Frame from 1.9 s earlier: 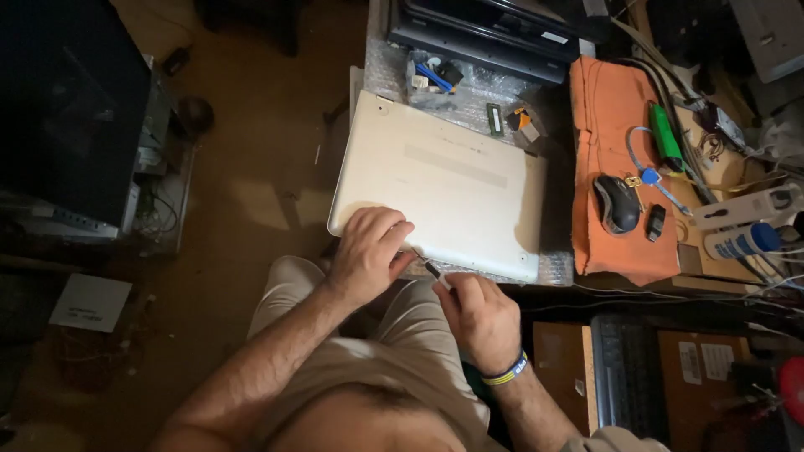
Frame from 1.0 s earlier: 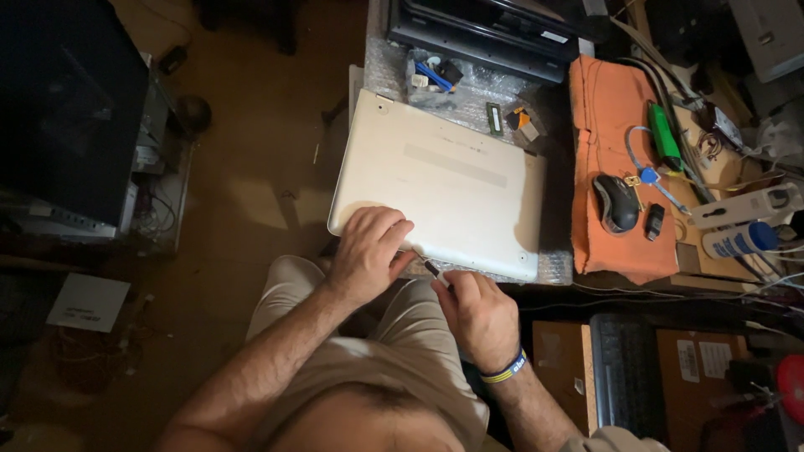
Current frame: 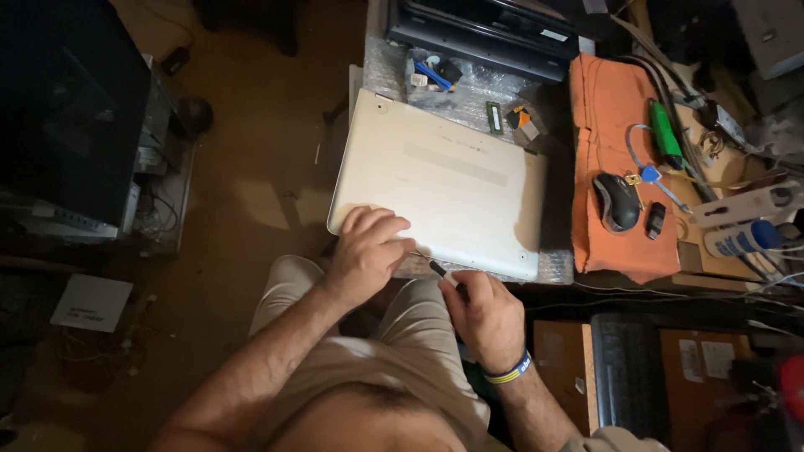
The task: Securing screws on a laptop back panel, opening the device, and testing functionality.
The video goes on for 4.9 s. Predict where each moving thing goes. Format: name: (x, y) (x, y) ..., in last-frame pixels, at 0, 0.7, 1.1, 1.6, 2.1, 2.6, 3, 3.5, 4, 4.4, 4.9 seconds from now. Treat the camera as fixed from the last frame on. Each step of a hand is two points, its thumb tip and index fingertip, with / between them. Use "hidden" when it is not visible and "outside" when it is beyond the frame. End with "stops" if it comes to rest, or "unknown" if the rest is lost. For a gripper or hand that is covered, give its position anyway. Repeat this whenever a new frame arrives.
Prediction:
right hand: (443, 284)/(459, 279) (441, 284)/(456, 275) (441, 282)/(456, 273) (441, 282)/(456, 274) (443, 279)/(457, 270) (448, 277)/(461, 268) (443, 284)/(455, 273) (440, 281)/(449, 270) (432, 278)/(442, 271) (433, 270)/(451, 270) (446, 289)/(455, 276)

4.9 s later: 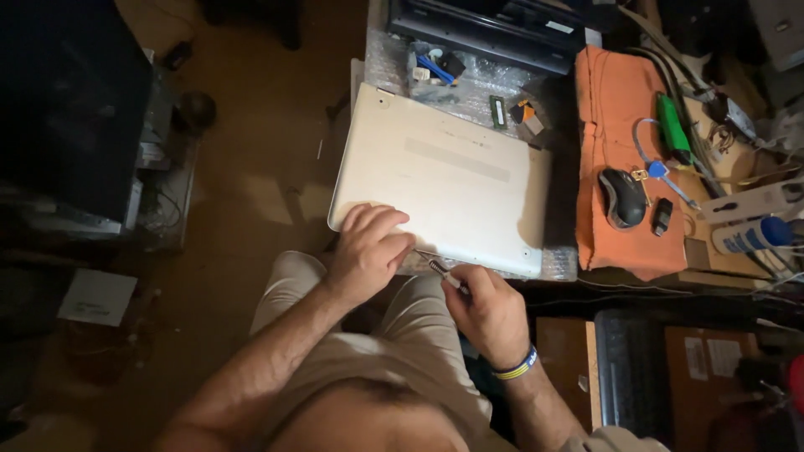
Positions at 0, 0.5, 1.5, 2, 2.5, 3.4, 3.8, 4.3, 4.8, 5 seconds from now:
black and white precision screwdriver: (447, 276) (447, 274) (446, 273) (437, 263) (441, 270) (437, 286) stops
left hand: (414, 242)/(413, 242) (412, 246)/(413, 239) (411, 245)/(413, 237) (415, 244)/(413, 245) (415, 243)/(413, 239) (418, 293)/(422, 266) (420, 293)/(422, 265) (418, 295)/(422, 264) (410, 285)/(418, 266) (405, 267)/(413, 251)
right hand: (447, 287)/(456, 274) (447, 284)/(456, 273) (446, 284)/(456, 272) (431, 271)/(449, 266) (440, 282)/(454, 270) (436, 291)/(442, 285) stops

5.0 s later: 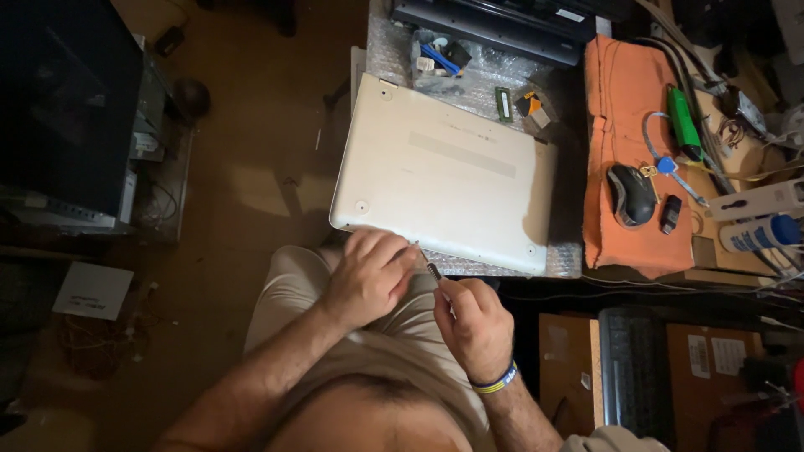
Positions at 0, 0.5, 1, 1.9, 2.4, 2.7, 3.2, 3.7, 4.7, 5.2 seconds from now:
black and white precision screwdriver: (441, 281) (444, 284) (448, 286) (448, 283) (448, 282) (448, 282) (448, 280) (450, 280) (447, 267) (444, 261)
right hand: (441, 291)/(444, 285) (446, 291)/(449, 285) (447, 292)/(455, 287) (446, 290)/(453, 284) (447, 288)/(454, 281) (449, 286)/(452, 282) (448, 288)/(453, 281) (450, 286)/(454, 281) (445, 279)/(460, 268) (437, 266)/(465, 273)

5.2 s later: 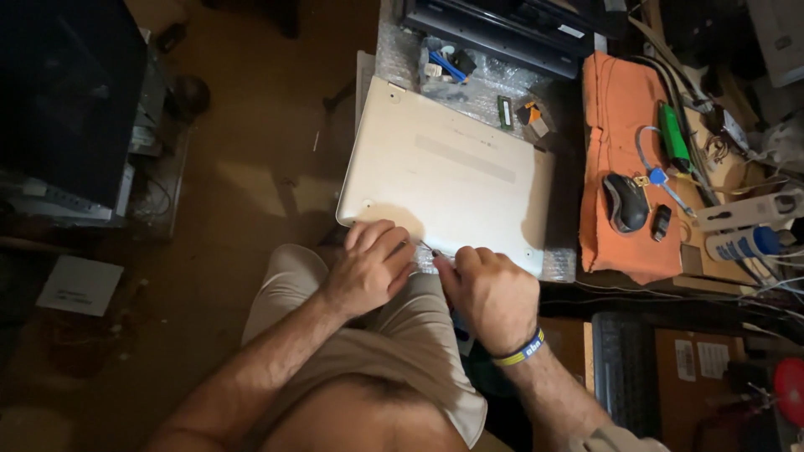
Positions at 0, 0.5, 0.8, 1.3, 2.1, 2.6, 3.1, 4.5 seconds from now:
right hand: (439, 266)/(467, 274) (434, 269)/(453, 268) (436, 269)/(452, 266) (432, 264)/(461, 270) (426, 262)/(458, 276) (427, 271)/(448, 255) (429, 258)/(455, 266) (423, 267)/(454, 263)

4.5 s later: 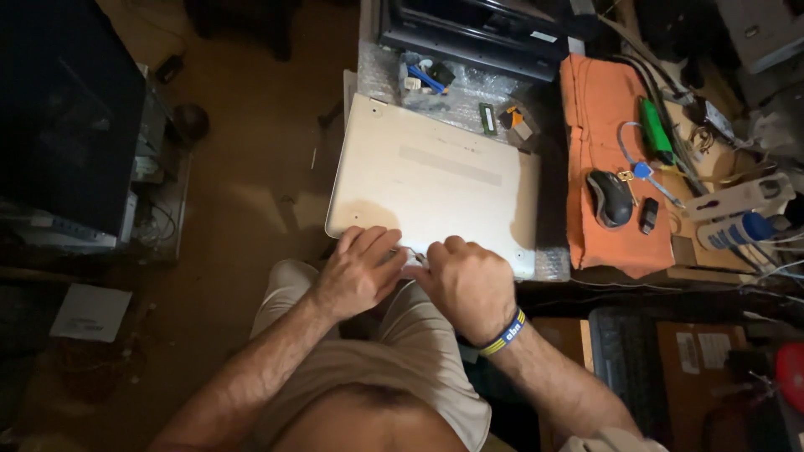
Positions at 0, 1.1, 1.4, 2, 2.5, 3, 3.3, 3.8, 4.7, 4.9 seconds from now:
black and white precision screwdriver: (430, 262) (428, 260) (426, 259) (427, 258) (474, 270) (544, 272) (567, 274) (562, 275) (485, 270) (480, 276)
left hand: (405, 268)/(407, 253) (405, 269)/(407, 254) (406, 269)/(407, 252) (407, 272)/(409, 256) (400, 270)/(421, 249) (477, 222)/(487, 198) (598, 143)/(593, 146) (590, 142)/(594, 149) (336, 233)/(332, 236) (323, 232)/(335, 232)
right hand: (412, 273)/(442, 268) (415, 269)/(441, 267) (417, 270)/(437, 266) (423, 261)/(434, 267) (468, 271)/(482, 263) (543, 273)/(548, 278) (568, 276)/(572, 278) (565, 277)/(568, 279) (487, 274)/(498, 276) (481, 278)/(491, 280)

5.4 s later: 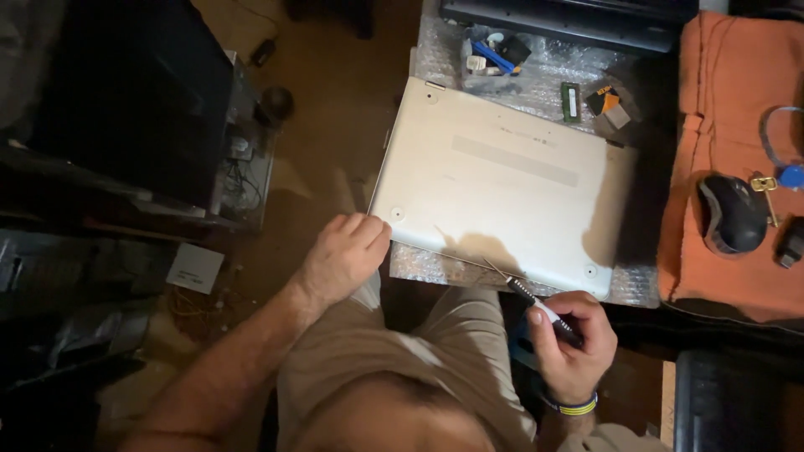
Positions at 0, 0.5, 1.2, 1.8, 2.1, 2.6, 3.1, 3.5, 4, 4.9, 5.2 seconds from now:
black and white precision screwdriver: (538, 303) (548, 307) (551, 310) (552, 311) (554, 313) (538, 310) (442, 278) (429, 266) (421, 264) (411, 261) (408, 258)
left hand: (375, 230)/(380, 233) (374, 234)/(376, 240) (379, 232)/(372, 237) (368, 227)/(383, 234) (364, 236)/(376, 236) (385, 230)/(369, 193) (386, 227)/(390, 220) (386, 229)/(394, 217) (397, 239)/(394, 217) stops
right hand: (537, 309)/(552, 312) (547, 311)/(563, 315) (549, 313)/(565, 315) (548, 315)/(564, 318) (551, 316)/(569, 320) (533, 312)/(549, 316) (438, 289)/(447, 280) (428, 273)/(434, 263) (421, 272)/(427, 261) (409, 266)/(415, 254) (404, 267)/(409, 253)

